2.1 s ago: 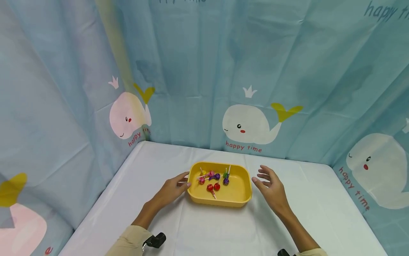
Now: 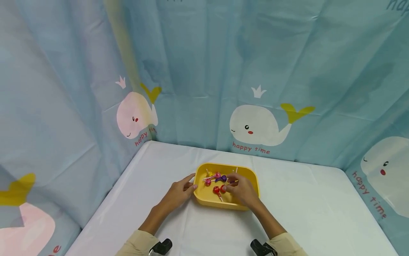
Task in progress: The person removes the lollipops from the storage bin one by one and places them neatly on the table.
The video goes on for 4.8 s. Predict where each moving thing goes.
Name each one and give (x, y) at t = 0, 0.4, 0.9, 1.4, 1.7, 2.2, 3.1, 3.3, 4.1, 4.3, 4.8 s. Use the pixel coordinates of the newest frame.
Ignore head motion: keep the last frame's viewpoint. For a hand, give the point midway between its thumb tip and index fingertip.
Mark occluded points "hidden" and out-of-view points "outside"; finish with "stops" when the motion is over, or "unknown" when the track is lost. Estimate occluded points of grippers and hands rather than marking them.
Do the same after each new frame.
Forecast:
red lollipop: (223, 189) (222, 189) (222, 188) (223, 188) (225, 186) (230, 183) (249, 180) (253, 180) (267, 184) (271, 185) (279, 186)
right hand: (221, 184) (219, 188) (218, 190) (219, 188) (221, 189) (226, 185) (244, 180) (249, 179) (264, 183) (268, 184) (276, 187)

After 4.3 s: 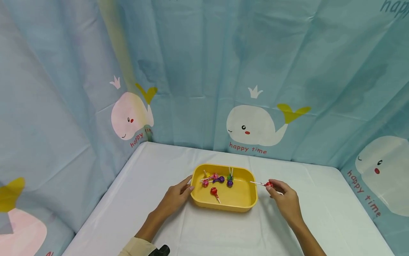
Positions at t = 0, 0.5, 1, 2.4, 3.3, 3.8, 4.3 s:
red lollipop: (268, 185) (276, 186) (282, 190) (285, 194) stops
right hand: (265, 184) (274, 187) (280, 191) (283, 195) (283, 188) (278, 185) (269, 182)

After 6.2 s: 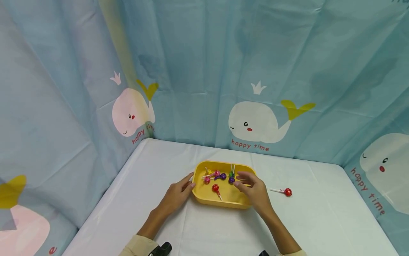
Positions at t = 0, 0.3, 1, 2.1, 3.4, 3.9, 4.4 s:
red lollipop: (216, 188) (216, 188) (216, 188) (216, 188) (218, 187) (221, 183) (228, 181)
right hand: (232, 179) (228, 178) (219, 177) (210, 182) (211, 184) (217, 183) (223, 183)

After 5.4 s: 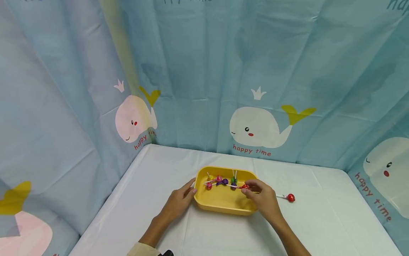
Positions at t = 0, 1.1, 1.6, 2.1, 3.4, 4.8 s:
red lollipop: (245, 187) (265, 192) (277, 195) (286, 199) (292, 207) (293, 209)
right hand: (240, 188) (261, 191) (272, 194) (281, 198) (291, 208) (290, 201)

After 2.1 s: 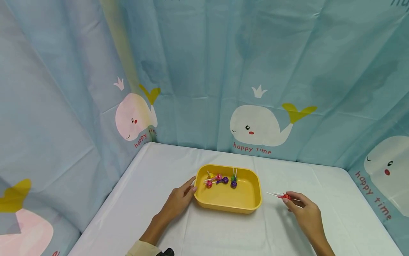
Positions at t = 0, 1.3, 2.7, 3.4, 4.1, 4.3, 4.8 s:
red lollipop: (286, 197) (292, 206) stops
right hand: (282, 197) (291, 206) (290, 199) (279, 192) (262, 187) (259, 187) (250, 184)

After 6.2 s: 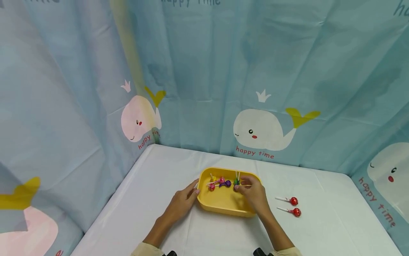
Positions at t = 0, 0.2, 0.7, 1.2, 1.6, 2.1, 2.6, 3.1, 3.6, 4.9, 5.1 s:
purple lollipop: (236, 189) (236, 189) (236, 189) (236, 189) (236, 188) (238, 186) (240, 184) (246, 185) (256, 186) (276, 198) (280, 201)
right hand: (235, 184) (234, 184) (234, 185) (233, 189) (232, 190) (233, 189) (234, 185) (242, 185) (254, 187) (274, 198) (277, 201)

